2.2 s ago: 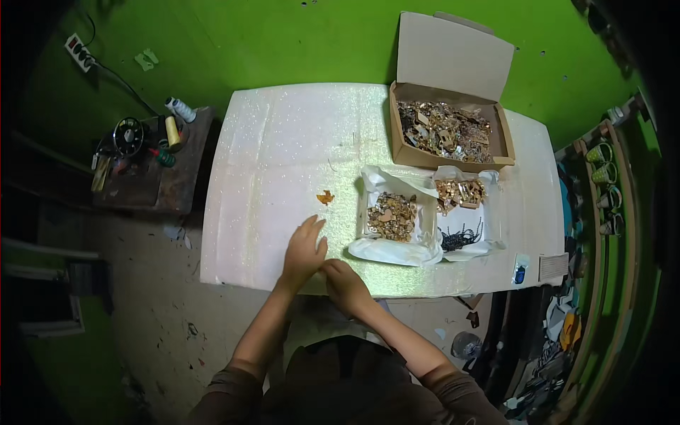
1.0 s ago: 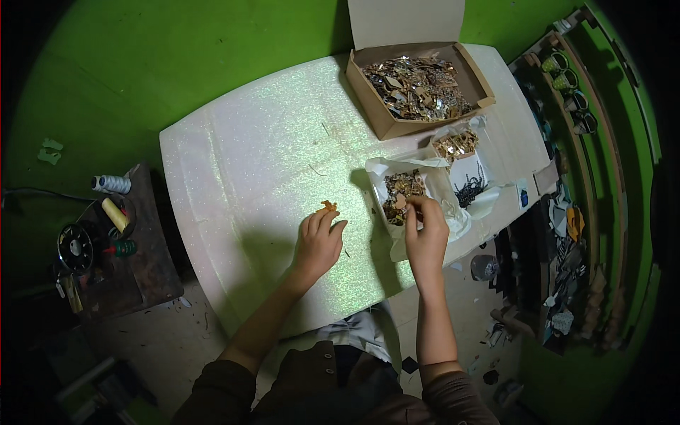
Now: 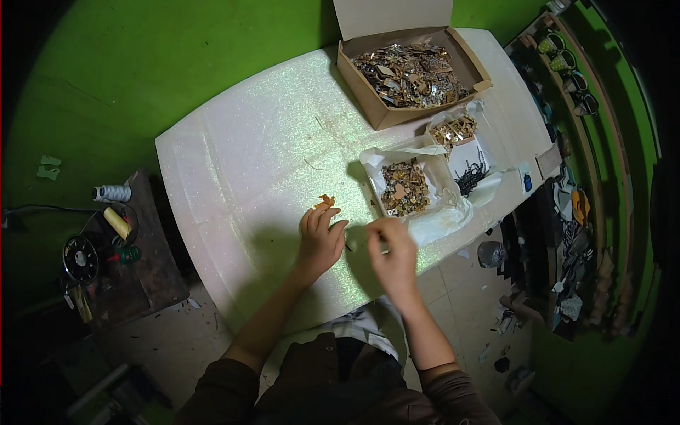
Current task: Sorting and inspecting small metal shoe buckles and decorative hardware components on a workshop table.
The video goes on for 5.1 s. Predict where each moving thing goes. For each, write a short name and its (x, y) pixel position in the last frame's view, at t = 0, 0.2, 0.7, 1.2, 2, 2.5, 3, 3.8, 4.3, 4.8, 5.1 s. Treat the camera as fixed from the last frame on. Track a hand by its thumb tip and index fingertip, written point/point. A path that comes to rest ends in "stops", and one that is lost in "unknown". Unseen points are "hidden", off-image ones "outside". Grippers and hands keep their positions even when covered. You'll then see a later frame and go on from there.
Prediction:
short thin dark strip: (348, 248) (348, 248) (348, 248) (348, 248) (348, 248) hidden hidden (408, 238) (436, 203) (419, 201) (425, 192)
left hand: (341, 233)/(344, 223) (333, 237)/(339, 226) (328, 239)/(335, 227) (327, 238)/(334, 227) (329, 237)/(335, 228) (359, 221)/(369, 209) (374, 217)/(371, 208) (381, 214)/(379, 211) (352, 203)/(348, 191) (349, 192)/(345, 189) (404, 197)/(399, 190)
right hand: (377, 234)/(374, 227) (418, 206)/(418, 196) (350, 223)/(349, 216) (384, 218)/(386, 208) (364, 226)/(365, 222) (368, 240)/(368, 234) (365, 257)/(368, 253) (410, 238)/(409, 234) (437, 203)/(432, 199) (421, 198)/(416, 199) (428, 189)/(422, 192)

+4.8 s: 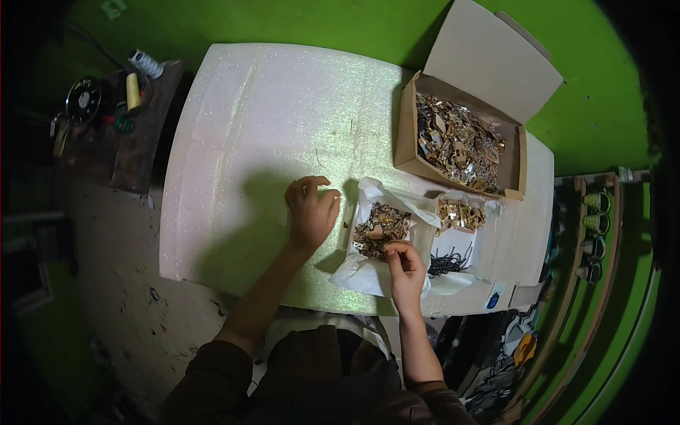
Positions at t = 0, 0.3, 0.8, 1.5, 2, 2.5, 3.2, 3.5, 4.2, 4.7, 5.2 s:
short thin dark strip: (388, 252) (399, 247) (385, 253) (413, 256) (430, 254) (471, 261) hidden hidden hidden hidden hidden
left hand: (335, 202)/(334, 197) (378, 239)/(377, 230) (349, 208)/(348, 203) (382, 233)/(379, 226) (384, 244)/(390, 238) (454, 246)/(459, 238) (481, 188)/(483, 181) (478, 168)/(480, 161) (472, 162)/(473, 158) (469, 139)/(482, 143) (477, 146)/(486, 150)
right hand: (392, 251)/(387, 248) (403, 247)/(397, 246) (390, 251)/(384, 249) (416, 257)/(412, 252) (430, 259)/(431, 250) (474, 266)/(474, 255) (489, 175)/(488, 158) (471, 193)/(469, 167) (480, 174)/(482, 165) (492, 149)/(490, 147) (490, 152)/(492, 150)

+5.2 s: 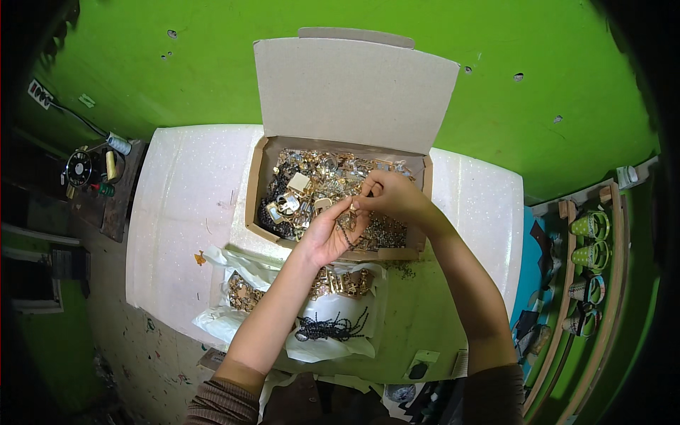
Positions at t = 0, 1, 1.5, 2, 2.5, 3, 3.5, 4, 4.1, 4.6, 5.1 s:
handful of small metal ornaments: (346, 220) (334, 214) (336, 214) (342, 209) (324, 236) (253, 294) (248, 308) (247, 314) (245, 315) (249, 315) (252, 313)
black beaded strand: (345, 236) (332, 225) (334, 226) (335, 236) (336, 248) (269, 306) (254, 316) (253, 322) (264, 318) (316, 322) hidden
left hand: (345, 198)/(359, 201) (325, 196)/(340, 191) (327, 199)/(342, 193) (335, 189)/(348, 188) (315, 217)/(324, 211) (242, 279)/(247, 273) (241, 291)/(247, 289) (243, 299)/(249, 299) stops
right hand: (361, 203)/(370, 199) (372, 249)/(371, 228) (367, 226)/(369, 214) (356, 193)/(340, 189) (373, 249)/(363, 236) (273, 307)/(271, 300) (248, 320)/(248, 310) (258, 325)/(260, 312) (279, 324)/(280, 312) (327, 326)/(325, 324) (310, 318)/(312, 317)

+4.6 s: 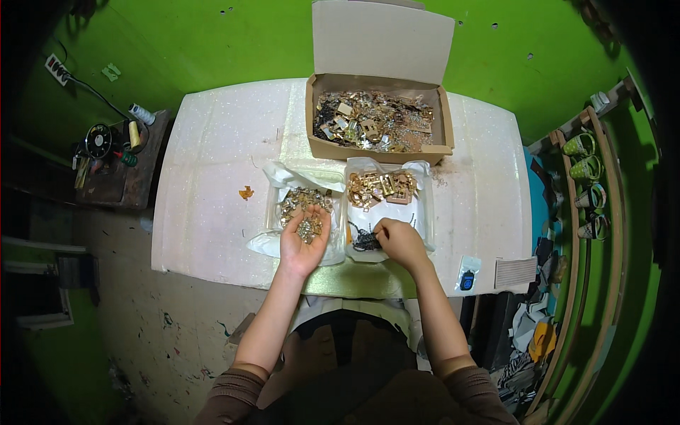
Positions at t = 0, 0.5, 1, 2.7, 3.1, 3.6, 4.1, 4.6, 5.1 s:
handful of small metal ornaments: (308, 228) (311, 226) (315, 224) (292, 230) (314, 223) (326, 222) (324, 225) (305, 226) (289, 228)
right hand: (383, 234)/(379, 235) (362, 236)/(362, 237) (366, 243)/(357, 245) (316, 217)/(317, 213) (357, 215)/(357, 214) (404, 186)/(405, 181) (400, 190)/(400, 184) (316, 234)/(316, 226) (327, 209)/(325, 205)

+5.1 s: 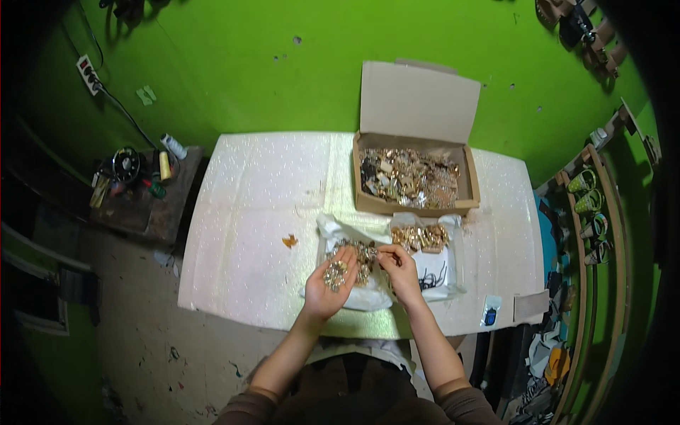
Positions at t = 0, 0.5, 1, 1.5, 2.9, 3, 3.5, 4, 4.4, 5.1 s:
handful of small metal ornaments: (335, 274) (329, 268) (343, 260) (340, 264) (324, 255) (328, 259) (335, 261) hidden hidden hidden
left hand: (328, 260)/(343, 246) (325, 256)/(337, 243) (339, 245)/(356, 236) (332, 251)/(350, 242) (319, 240)/(335, 242) (321, 243)/(336, 245) (330, 241)/(343, 240) (344, 259)/(345, 238) (354, 255)/(356, 240) (383, 259)/(387, 248)
right hand: (374, 257)/(371, 253) (391, 258)/(386, 253) (378, 254)/(376, 242) (344, 269)/(347, 255) (361, 255)/(356, 246) (363, 259)/(358, 249) (365, 252)/(357, 246) (363, 248)/(357, 241) (368, 255)/(362, 243) (400, 287)/(396, 280)

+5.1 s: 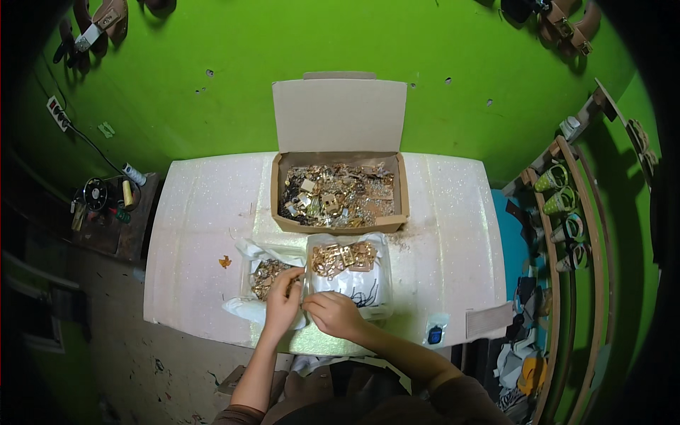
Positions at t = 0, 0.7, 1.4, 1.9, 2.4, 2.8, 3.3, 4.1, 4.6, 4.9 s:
square gold buckle: hidden hidden hidden (350, 181) (348, 187) (335, 189) (321, 205) stops
left hand: (296, 284)/(300, 273) (354, 208)/(355, 200) (337, 183)/(351, 179) (324, 193)/(333, 187) (321, 188)/(329, 180) (323, 188)/(336, 180) (306, 191)/(312, 184) (307, 191)/(317, 178) stops
right hand: (313, 312)/(306, 305) (384, 182)/(379, 179) (370, 184)/(367, 178) (357, 179)/(352, 183) (352, 179)/(347, 181) (351, 179)/(342, 181) (369, 210)/(350, 198) (370, 232)/(350, 216) (367, 224)/(351, 216) (368, 226)/(353, 218)

